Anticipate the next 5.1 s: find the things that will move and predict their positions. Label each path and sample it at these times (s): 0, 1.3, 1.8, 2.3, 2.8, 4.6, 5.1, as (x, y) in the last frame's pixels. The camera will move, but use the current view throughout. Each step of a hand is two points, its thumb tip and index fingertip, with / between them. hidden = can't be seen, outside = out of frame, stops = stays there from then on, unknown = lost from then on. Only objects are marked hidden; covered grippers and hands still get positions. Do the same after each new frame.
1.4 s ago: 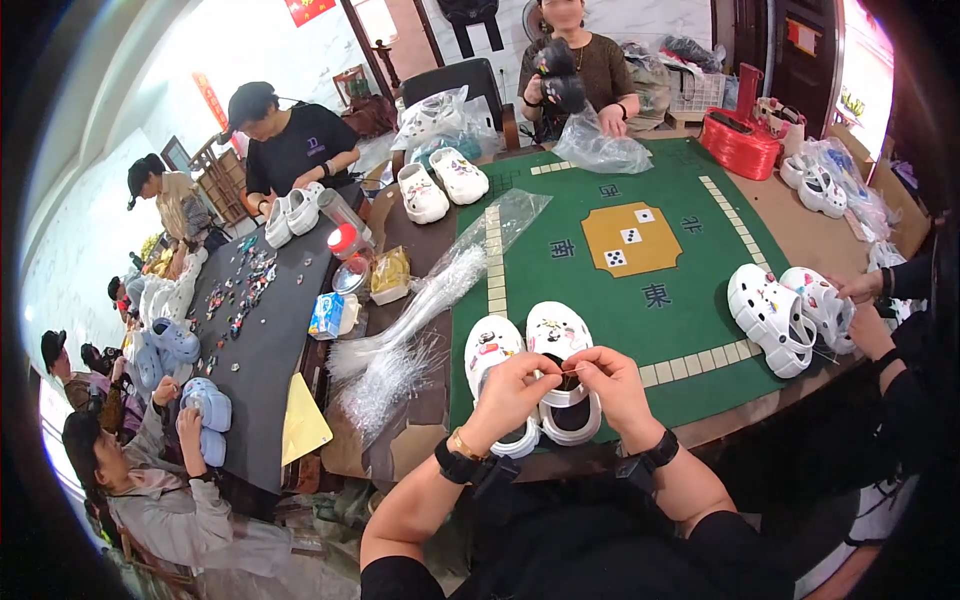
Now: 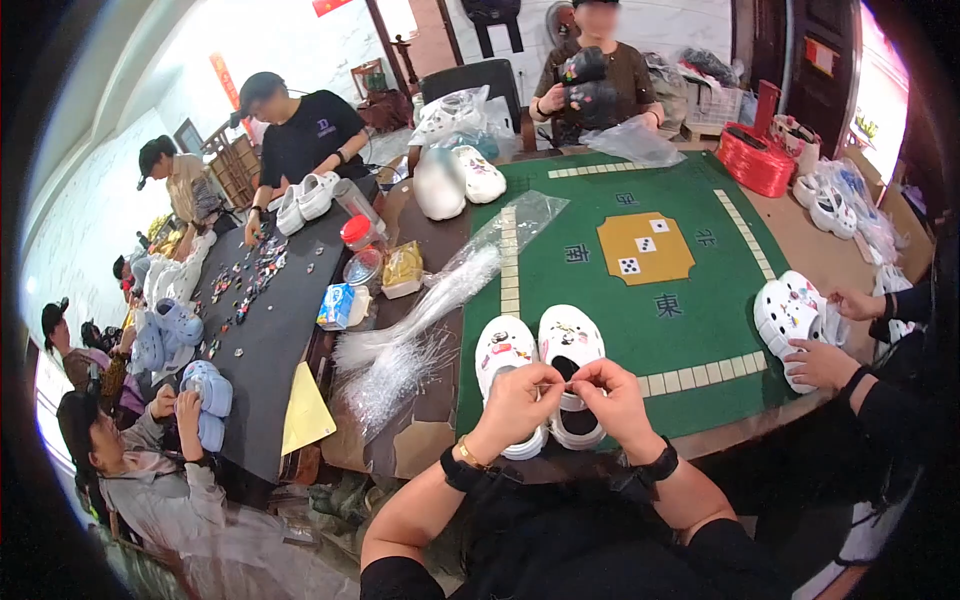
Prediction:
pair of blue clogs with charms: (206, 402) (206, 402) (206, 402) (206, 402) (206, 402) (372, 388) (373, 393)
left hand: (562, 387)/(556, 383) (576, 387)/(573, 372) (563, 400)/(565, 388) (556, 401)/(561, 389) (497, 385)/(479, 358) (377, 427)/(364, 413) (355, 425)/(338, 417)
right hand: (577, 383)/(575, 379) (589, 375)/(587, 376) (569, 389)/(570, 386) (574, 393)/(584, 389) (613, 379)/(621, 346) (598, 431)/(599, 419) (546, 430)/(546, 389)

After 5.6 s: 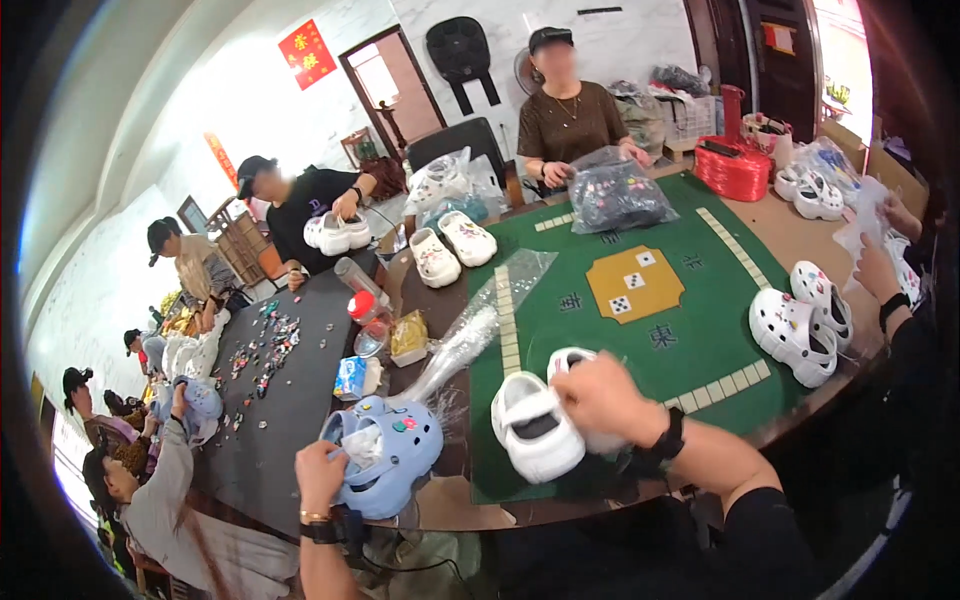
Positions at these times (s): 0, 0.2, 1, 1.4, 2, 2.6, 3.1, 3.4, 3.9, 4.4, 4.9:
pair of white clogs with charms: (555, 417) (599, 339) (675, 293) stops
pair of blue clogs with charms: (381, 450) (393, 440) (544, 429) (552, 422) stops
thin clear plastic tie: hidden hidden hidden hidden hidden hidden (384, 379) (351, 366) (418, 403) (469, 432) (485, 445)
left hand: (345, 456)/(335, 451) (345, 451)/(336, 447) (516, 467)/(504, 440) (540, 490)/(525, 456) (546, 457)/(530, 435) (403, 399)/(400, 393) (388, 386)/(386, 390) (349, 367)/(348, 371) (415, 403)/(421, 407) (469, 441)/(472, 440) (468, 396)/(444, 372)
right hand: (566, 399)/(566, 395) (622, 334)/(614, 327) (600, 495)/(614, 430) (610, 437)/(611, 387) (605, 429)/(603, 408) (650, 422)/(648, 413) (648, 425)/(645, 418) (647, 422)/(645, 416) (646, 420)/(642, 412) (483, 442)/(476, 431) (501, 455)/(499, 451)

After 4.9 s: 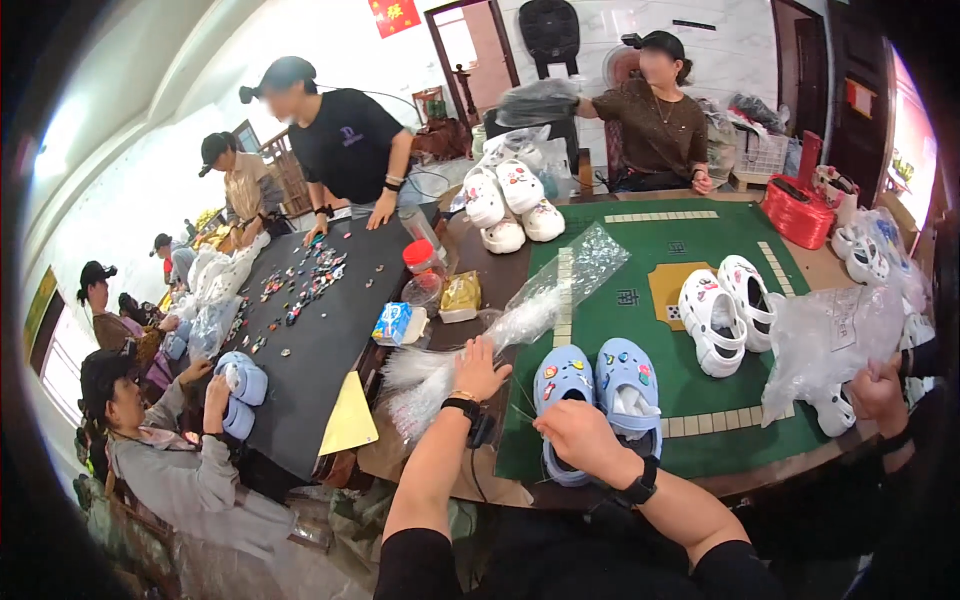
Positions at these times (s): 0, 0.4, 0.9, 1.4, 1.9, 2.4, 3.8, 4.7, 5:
thin clear plastic tie: (528, 417) (671, 440) (612, 489) (573, 474) (530, 380) (618, 405) (639, 421) (610, 386) (610, 391)
left hand: (506, 366)/(487, 337) (497, 372)/(478, 345) (540, 410)/(540, 394) (563, 427)/(567, 423) (527, 383)/(537, 384) (615, 400)/(615, 400) (639, 426)/(638, 424) (603, 390)/(606, 394) (593, 392)/(596, 398)
right hand: (542, 431)/(541, 427) (678, 459)/(680, 460) (614, 494)/(617, 512) (573, 465)/(572, 482) (672, 468)/(669, 469) (625, 498)/(617, 489) (618, 468)/(607, 458) (615, 404)/(618, 389) (623, 403)/(619, 390)

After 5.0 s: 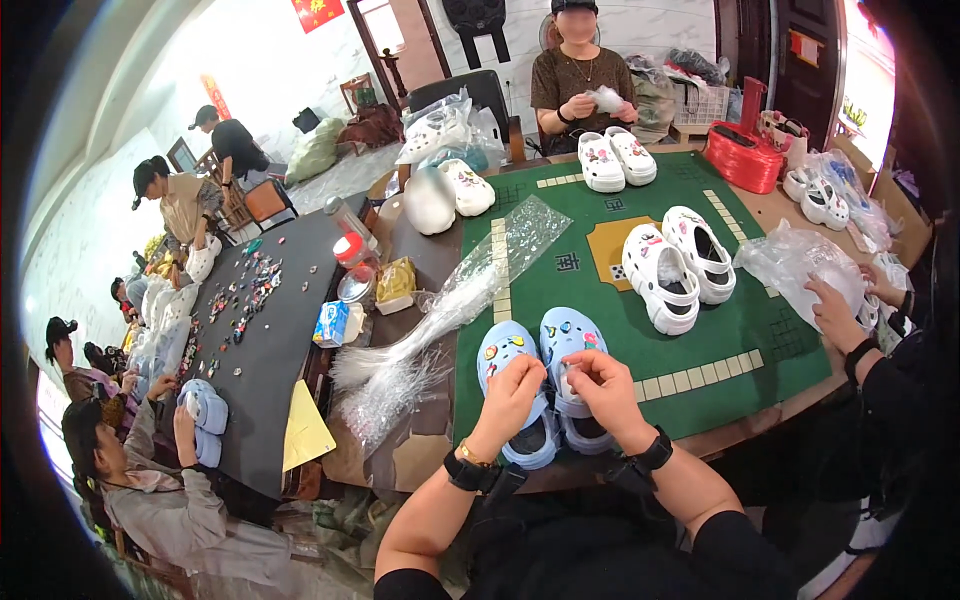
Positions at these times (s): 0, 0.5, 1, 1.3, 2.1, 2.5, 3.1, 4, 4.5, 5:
thin clear plastic tie: (555, 364) (561, 371) (563, 371) (561, 372) (562, 372) (563, 375) (565, 380) (565, 380) (571, 376) (576, 376)
left hand: (537, 367)/(542, 373) (548, 378)/(546, 382) (549, 379)/(548, 381) (551, 379)/(549, 381) (551, 380)/(549, 381) (552, 382)/(550, 383) (559, 386)/(558, 388) (560, 388)/(558, 390) (567, 396)/(565, 386) (568, 398)/(570, 390)
right hand: (571, 375)/(565, 362) (573, 374)/(571, 369) (578, 370)/(574, 370) (578, 372)/(572, 371) (577, 372)/(570, 371) (578, 373)/(570, 373) (571, 377)/(570, 377) (571, 384)/(569, 385) (577, 381)/(579, 386) (577, 390)/(579, 391)

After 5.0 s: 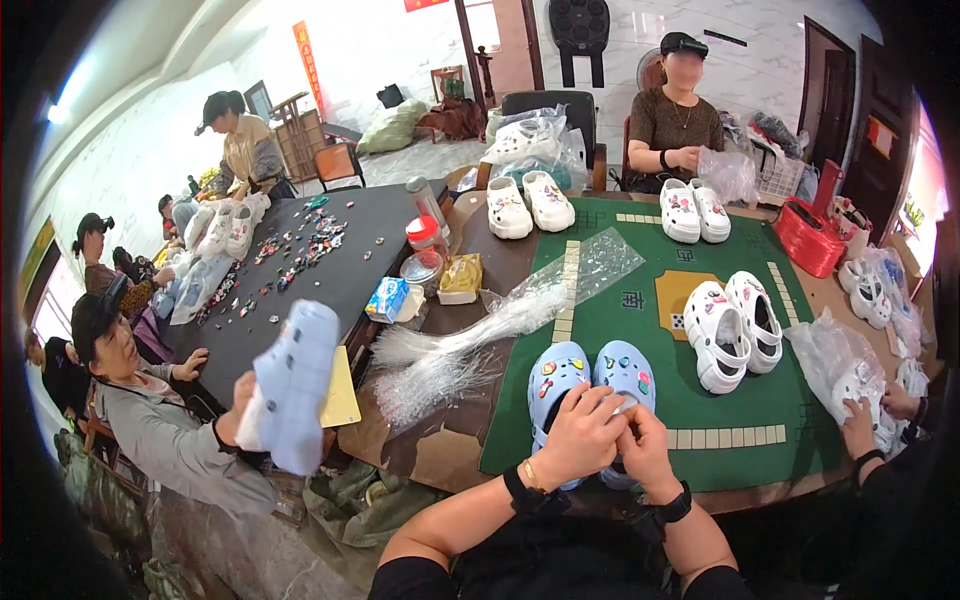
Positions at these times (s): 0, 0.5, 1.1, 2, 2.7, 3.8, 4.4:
pair of blue clogs with charms: (591, 409) (591, 409) (586, 408) (746, 450) (759, 424) (764, 401) (764, 401)
pair of blue clogs with charms: (294, 385) (294, 385) (404, 381) (426, 379) (414, 365) (646, 426) (624, 430)
left hand: (613, 429)/(616, 422) (502, 431)/(493, 397) (386, 418)/(359, 399) (435, 380)/(424, 357) (391, 368)/(385, 349) (586, 443)/(588, 421) (545, 477)/(553, 465)
right hand: (619, 423)/(621, 425) (658, 421)/(667, 397) (578, 466)/(569, 424) (767, 471)/(768, 456) (769, 447)/(773, 435) (732, 474)/(740, 452) (617, 512)/(625, 489)

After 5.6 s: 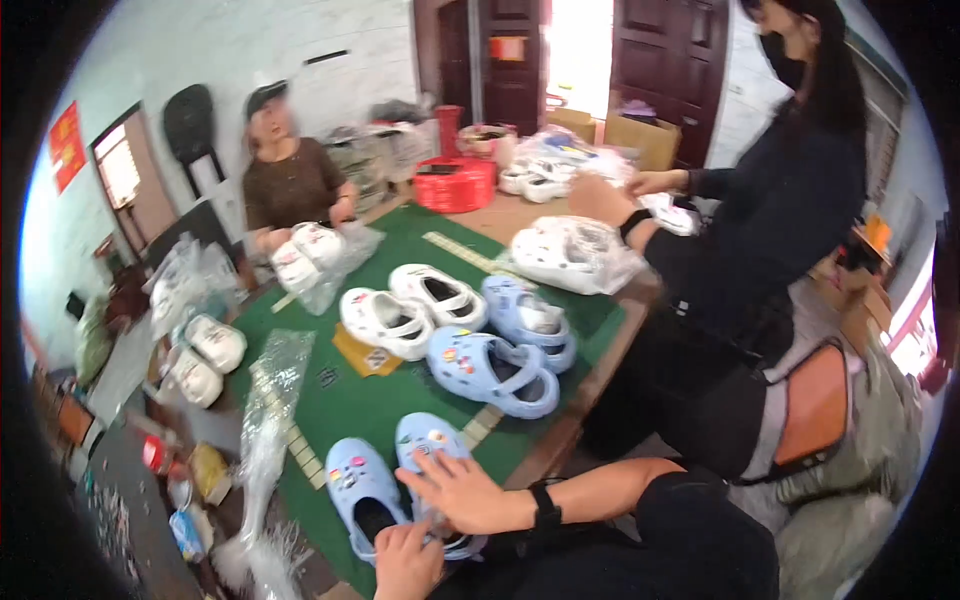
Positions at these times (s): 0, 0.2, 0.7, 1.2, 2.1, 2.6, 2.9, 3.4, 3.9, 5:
pair of blue clogs with charms: (402, 487) (405, 495) (392, 482) (381, 490) (384, 483) (384, 484) (384, 487) (392, 489) (385, 487) (383, 508)
left hand: (436, 550)/(435, 535) (451, 547)/(443, 536) (425, 539)/(407, 520) (403, 509)/(384, 506) (428, 494)/(407, 490) (414, 490)/(395, 480) (399, 486)/(383, 479) (390, 484)/(375, 471) (377, 477)/(361, 472) (319, 532)/(274, 513)
right hand: (445, 513)/(403, 468) (437, 483)/(407, 458) (429, 452)/(393, 421) (420, 460)/(384, 415) (419, 459)/(387, 416) (485, 456)/(482, 444) (478, 467)/(477, 453) (473, 468)/(477, 455) (464, 465)/(469, 452) (488, 440)/(482, 429)

